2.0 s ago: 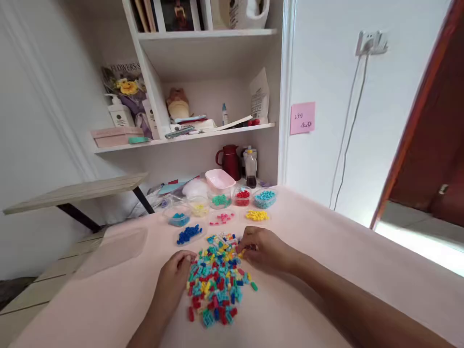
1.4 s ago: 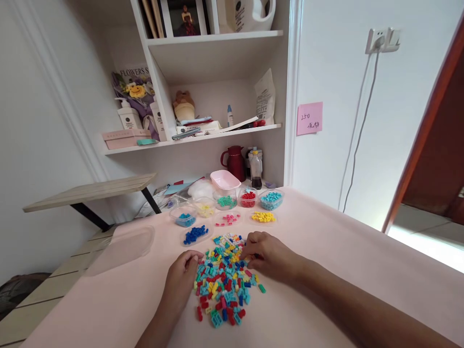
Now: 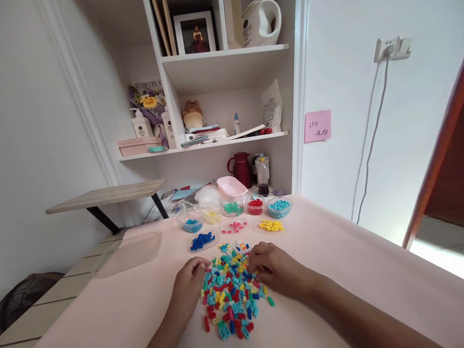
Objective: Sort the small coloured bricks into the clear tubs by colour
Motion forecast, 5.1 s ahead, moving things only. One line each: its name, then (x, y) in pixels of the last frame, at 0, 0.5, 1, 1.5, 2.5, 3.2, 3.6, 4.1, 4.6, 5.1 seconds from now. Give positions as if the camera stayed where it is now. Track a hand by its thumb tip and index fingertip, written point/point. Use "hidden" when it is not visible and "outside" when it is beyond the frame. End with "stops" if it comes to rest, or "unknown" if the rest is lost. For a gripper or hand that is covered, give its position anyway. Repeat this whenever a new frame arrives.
right hand: (259, 278)/(252, 278) (261, 276)/(251, 278) (261, 268)/(250, 272) (263, 252)/(259, 248) (264, 228)/(260, 229) (272, 221)/(269, 221) (269, 253)/(263, 253) (263, 276)/(256, 276) (268, 282)/(260, 285) (270, 289)/(261, 279)

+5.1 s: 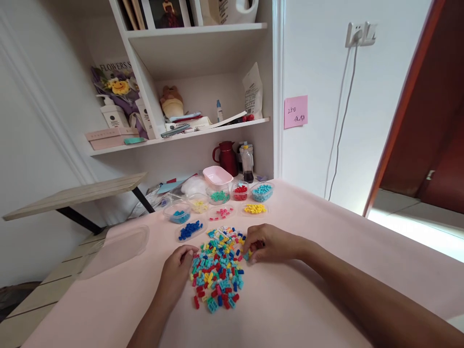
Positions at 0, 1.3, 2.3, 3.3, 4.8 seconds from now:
right hand: (252, 264)/(244, 257) (255, 262)/(241, 256) (246, 257)/(243, 258) (249, 257)/(243, 255) (251, 268)/(244, 266)

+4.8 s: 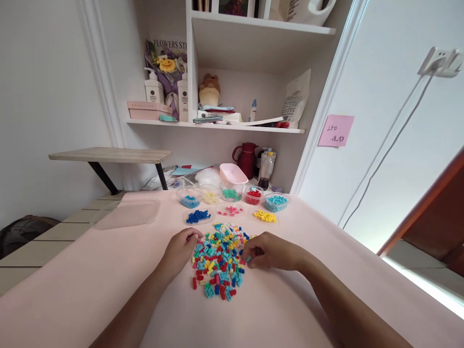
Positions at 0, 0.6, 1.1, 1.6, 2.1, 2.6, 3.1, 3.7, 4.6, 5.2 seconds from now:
right hand: (254, 268)/(247, 264) (257, 260)/(247, 254) (258, 262)/(250, 259) (256, 259)/(251, 258) (253, 258)/(249, 255) (285, 188)/(286, 188) (268, 192)/(262, 194) (243, 225)/(239, 228) (220, 209)/(221, 209) (241, 206)/(238, 209)

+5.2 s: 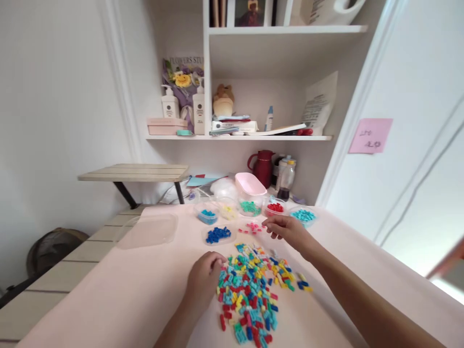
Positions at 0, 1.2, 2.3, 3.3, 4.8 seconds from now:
right hand: (268, 227)/(264, 229) (278, 269)/(271, 264) (279, 261)/(275, 257) (234, 226)/(229, 224) (246, 237)/(242, 238)

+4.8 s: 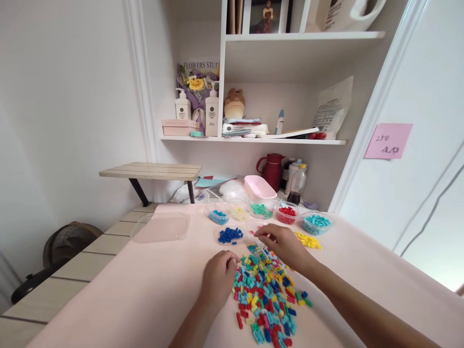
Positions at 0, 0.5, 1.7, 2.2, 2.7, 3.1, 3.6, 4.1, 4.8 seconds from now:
left hand: (233, 263)/(241, 265) (232, 258)/(238, 260) (229, 241)/(243, 244) (224, 240)/(235, 247) (223, 239)/(235, 242) (222, 235)/(233, 233) (223, 242)/(245, 233) (225, 244)/(245, 240) (228, 242)/(242, 235)
right hand: (260, 237)/(256, 238) (306, 247)/(298, 262) (298, 250)/(300, 269) (295, 252)/(307, 269) (294, 253)/(306, 269) (293, 255)/(304, 270) stops

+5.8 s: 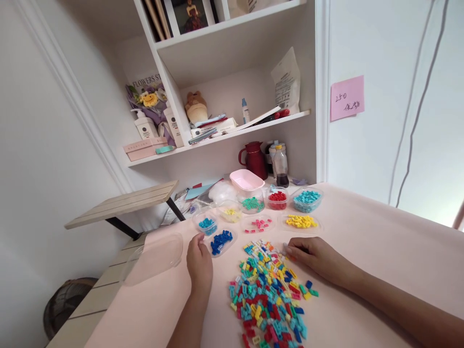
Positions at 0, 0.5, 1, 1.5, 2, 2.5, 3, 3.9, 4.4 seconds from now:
left hand: (200, 244)/(205, 234) (207, 249)/(210, 240) (208, 250)/(213, 241) (199, 248)/(206, 242) (217, 246)/(228, 247) (249, 263)/(259, 260) (249, 261)/(260, 258) (275, 272)/(277, 255) (274, 272)/(280, 266)
right hand: (287, 249)/(302, 262) (287, 249)/(302, 262) (287, 249)/(302, 261) (289, 249)/(300, 262) (305, 251)/(294, 247) (297, 254)/(286, 249) (300, 257)/(289, 253) (294, 267)/(292, 268) (320, 287)/(307, 278)

